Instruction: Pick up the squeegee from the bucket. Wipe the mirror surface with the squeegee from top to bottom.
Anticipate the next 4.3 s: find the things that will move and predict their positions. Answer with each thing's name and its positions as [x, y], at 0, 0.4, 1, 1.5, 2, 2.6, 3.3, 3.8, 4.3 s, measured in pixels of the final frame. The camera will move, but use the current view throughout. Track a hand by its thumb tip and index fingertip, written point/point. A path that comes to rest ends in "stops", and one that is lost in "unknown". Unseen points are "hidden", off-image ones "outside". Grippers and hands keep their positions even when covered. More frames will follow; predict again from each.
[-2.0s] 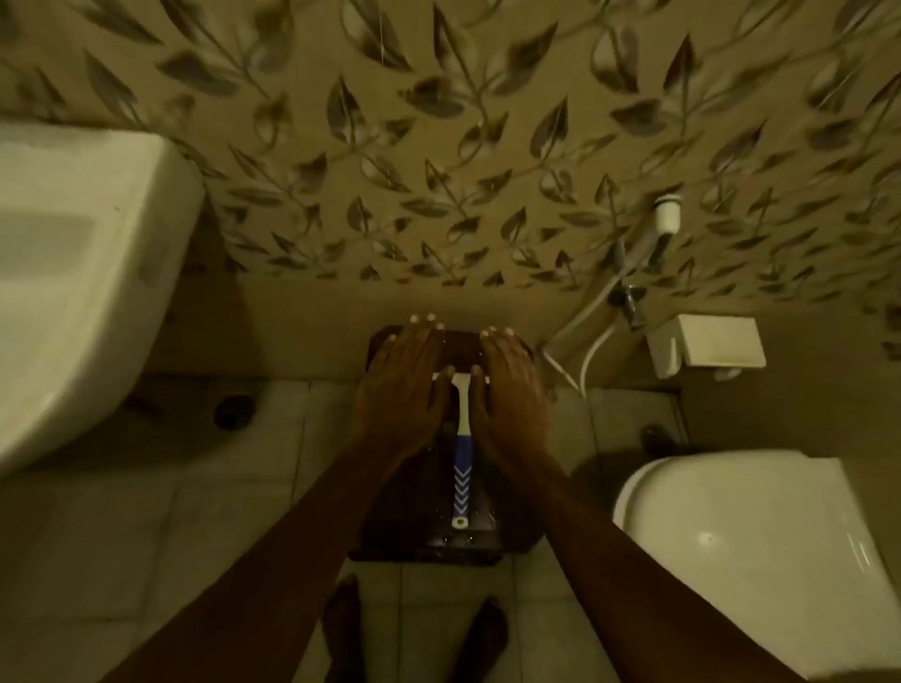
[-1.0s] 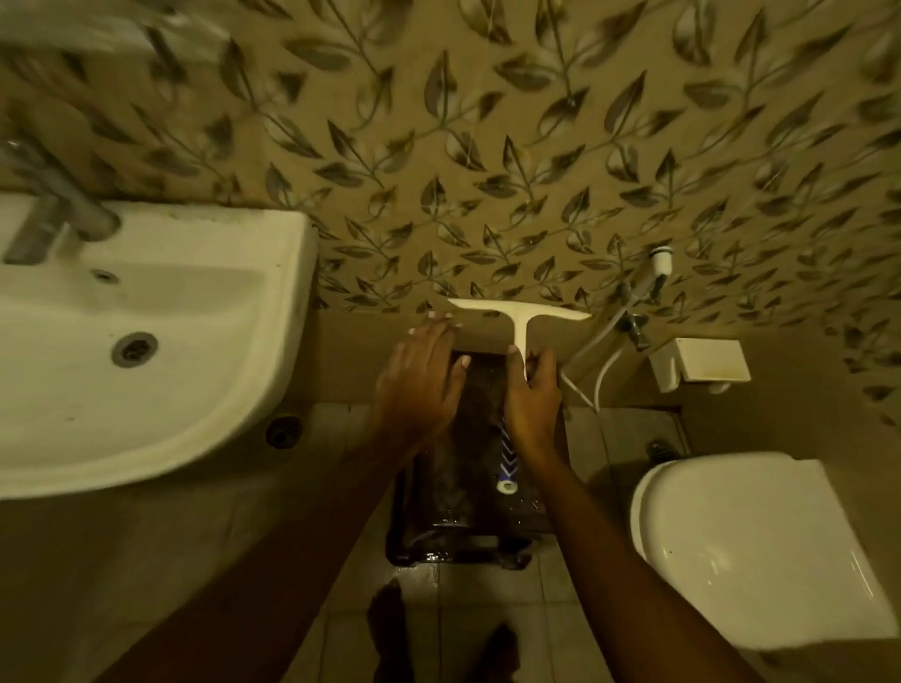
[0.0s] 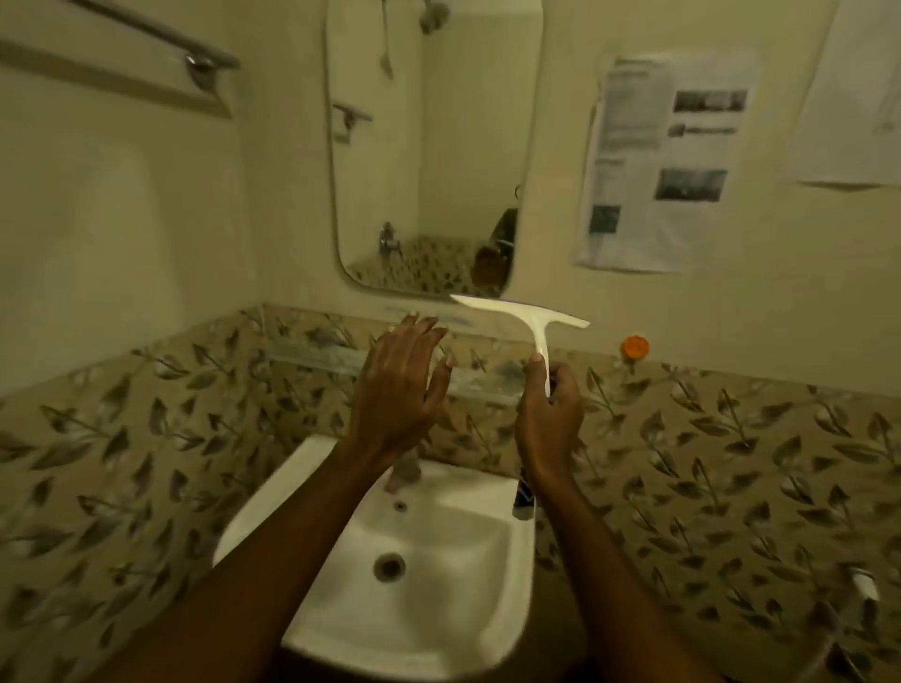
white squeegee with blue patterned handle: [543, 359] [448, 228] [472, 55] [470, 4] [462, 89] [470, 34] [464, 73] [485, 36] outside
left hand: [445, 358]/[441, 332] [352, 213]/[352, 198] [335, 80]/[324, 79] [327, 66]/[332, 83] [316, 56]/[331, 94] [321, 61]/[333, 101] stops
right hand: [540, 358]/[525, 380] [459, 234]/[450, 247] [476, 59]/[479, 68] outside/[479, 10] [470, 84]/[475, 116] [476, 21]/[477, 64] [475, 66]/[475, 106] [493, 31]/[495, 64] outside/[507, 11]

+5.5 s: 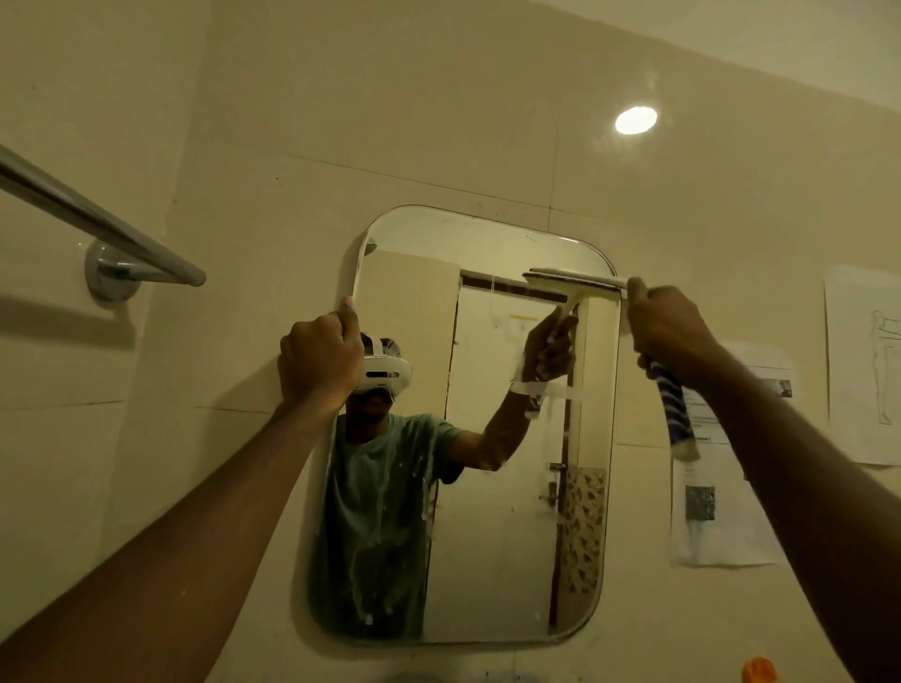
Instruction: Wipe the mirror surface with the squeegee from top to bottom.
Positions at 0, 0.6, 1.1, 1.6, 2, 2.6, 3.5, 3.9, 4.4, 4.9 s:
white squeegee with blue patterned handle: [633, 293] [622, 336] [597, 419] [562, 337] [550, 276] [568, 367] [583, 441] [602, 436] [584, 579] [576, 590]
left hand: [347, 297]/[346, 345] [343, 308]/[346, 360] [344, 307]/[340, 350] [340, 311]/[343, 359] [340, 310]/[340, 353] [339, 313]/[341, 358] [332, 362]/[337, 401] [325, 384]/[333, 422] [328, 388]/[331, 415] [327, 389]/[332, 426]
right hand: [628, 278]/[624, 320] [618, 322]/[604, 367] [591, 409]/[579, 454] [555, 324]/[541, 365] [550, 253]/[534, 299] [562, 357]/[550, 401] [578, 443]/[561, 478] [600, 432]/[582, 472] [581, 576]/[563, 615] [572, 593]/[555, 635]

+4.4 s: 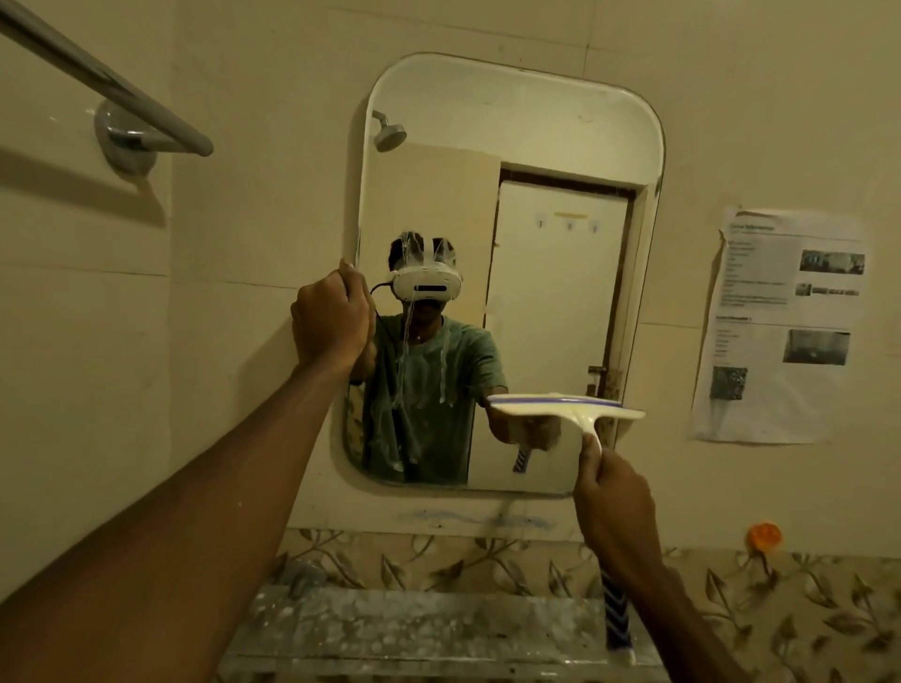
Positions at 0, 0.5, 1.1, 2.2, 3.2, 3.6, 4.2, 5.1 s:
white squeegee with blue patterned handle: [591, 441] [582, 449] [581, 465] [560, 200] [548, 92] [524, 231] [525, 239] [526, 276]
left hand: [344, 263]/[352, 292] [343, 264]/[354, 302] [342, 271]/[351, 299] [340, 135]/[352, 188] [354, 124]/[362, 177] [349, 126]/[362, 177] [349, 132]/[363, 181] [339, 216]/[356, 255]
right hand: [587, 437]/[569, 470] [578, 452]/[559, 485] [580, 467]/[561, 504] [559, 185]/[537, 237] [544, 72]/[530, 124] [517, 209]/[506, 258] [517, 219]/[510, 268] [525, 264]/[509, 312]

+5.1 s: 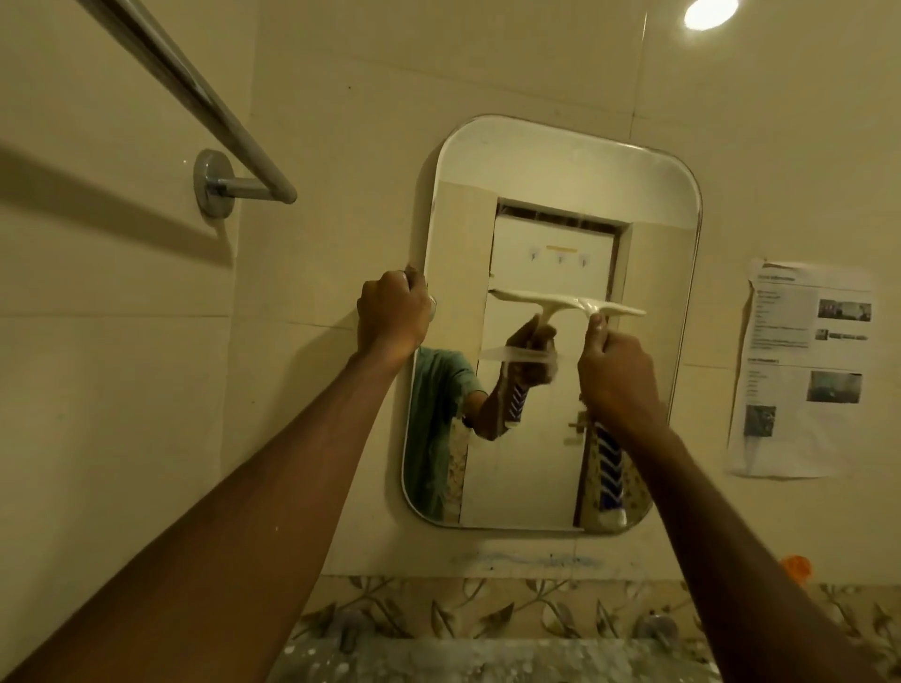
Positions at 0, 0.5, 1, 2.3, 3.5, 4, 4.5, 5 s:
white squeegee with blue patterned handle: [595, 324] [582, 423] [564, 521] [581, 492] [530, 160] [500, 378] [496, 468] [497, 465]
left hand: [408, 262]/[419, 298] [400, 302]/[414, 334] [404, 303]/[414, 332] [408, 299]/[418, 337] [394, 301]/[417, 330] [380, 301]/[414, 330] [394, 296]/[413, 334] [415, 308]/[414, 342]
right hand: [595, 313]/[578, 358] [580, 414]/[562, 462] [561, 521]/[545, 568] [581, 493]/[560, 535] [529, 133]/[510, 185] [489, 378]/[472, 407] [487, 479]/[470, 503] [488, 470]/[471, 502]

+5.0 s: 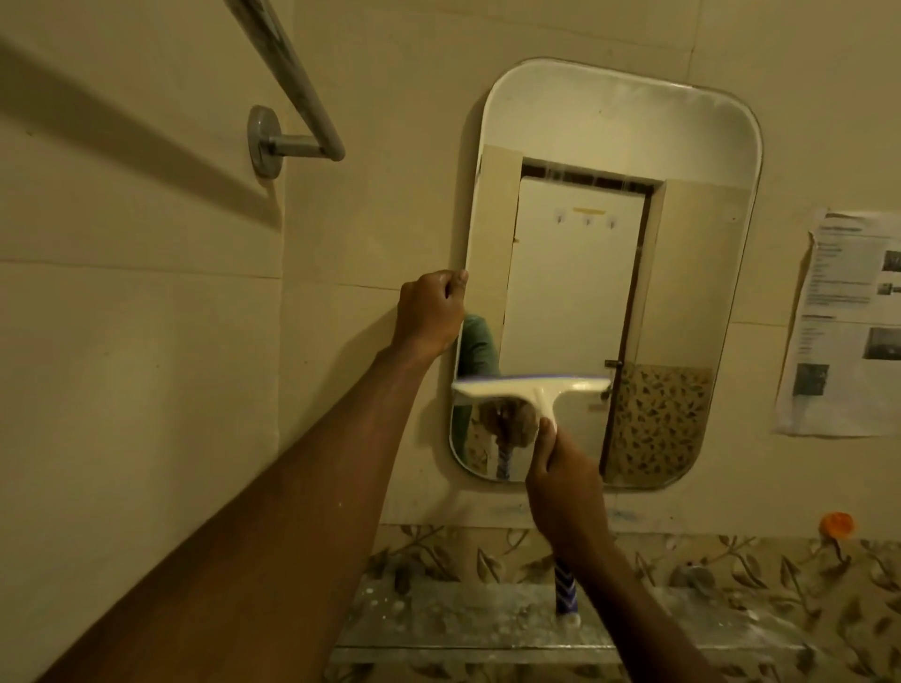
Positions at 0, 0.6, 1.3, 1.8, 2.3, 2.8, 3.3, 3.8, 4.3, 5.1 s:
white squeegee with blue patterned handle: [548, 420] [543, 454] [592, 533] [639, 466] [637, 432] [729, 371] [719, 284] [616, 170] [698, 169] [736, 182]
left hand: [462, 267]/[460, 301] [460, 268]/[457, 300] [463, 267]/[460, 301] [459, 269]/[463, 298] [463, 271]/[461, 294] [462, 272]/[467, 301] [461, 272]/[468, 301] [461, 273]/[468, 304] [447, 208]/[451, 256] [468, 119]/[460, 166]
right hand: [539, 425]/[523, 456] [533, 461]/[522, 488] [586, 539]/[588, 582] [642, 477]/[636, 493] [646, 444]/[650, 451] [750, 371]/[742, 392] [732, 277]/[733, 294] [616, 173]/[627, 196] [718, 148]/[716, 198] [752, 177]/[750, 212]

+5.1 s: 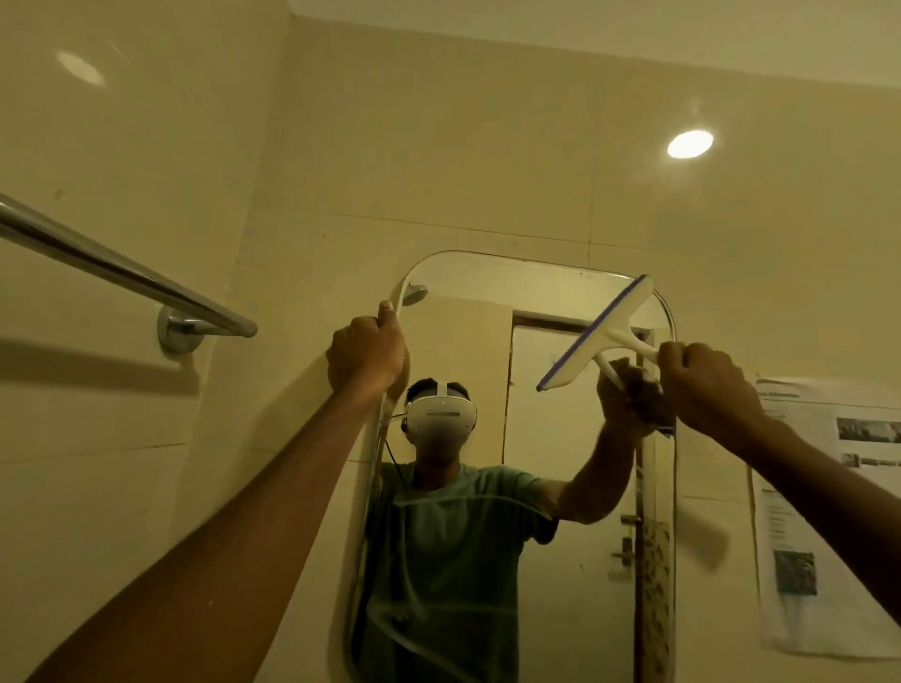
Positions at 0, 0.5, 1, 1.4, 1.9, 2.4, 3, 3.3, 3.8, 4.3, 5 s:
white squeegee with blue patterned handle: [645, 351] [619, 302] [635, 289] [657, 415] [645, 449] [579, 411] [514, 432] [507, 279] [537, 380] [605, 446] [648, 437]
left hand: [379, 299]/[382, 335] [375, 304]/[389, 341] [378, 306]/[386, 351] [378, 311]/[385, 353] [378, 315]/[386, 359] [375, 316]/[379, 361] [354, 300]/[390, 343] [348, 302]/[391, 341] [378, 322]/[380, 364] [381, 341]/[385, 374] [376, 358]/[380, 391]
right hand: [660, 347]/[664, 380] [616, 305]/[615, 331] [628, 272]/[621, 311] [648, 398]/[642, 444] [637, 435]/[627, 478] [573, 408]/[561, 444] [508, 424]/[493, 467] [496, 278]/[498, 292] [526, 369]/[517, 408] [596, 434]/[588, 484] [639, 431]/[628, 484]

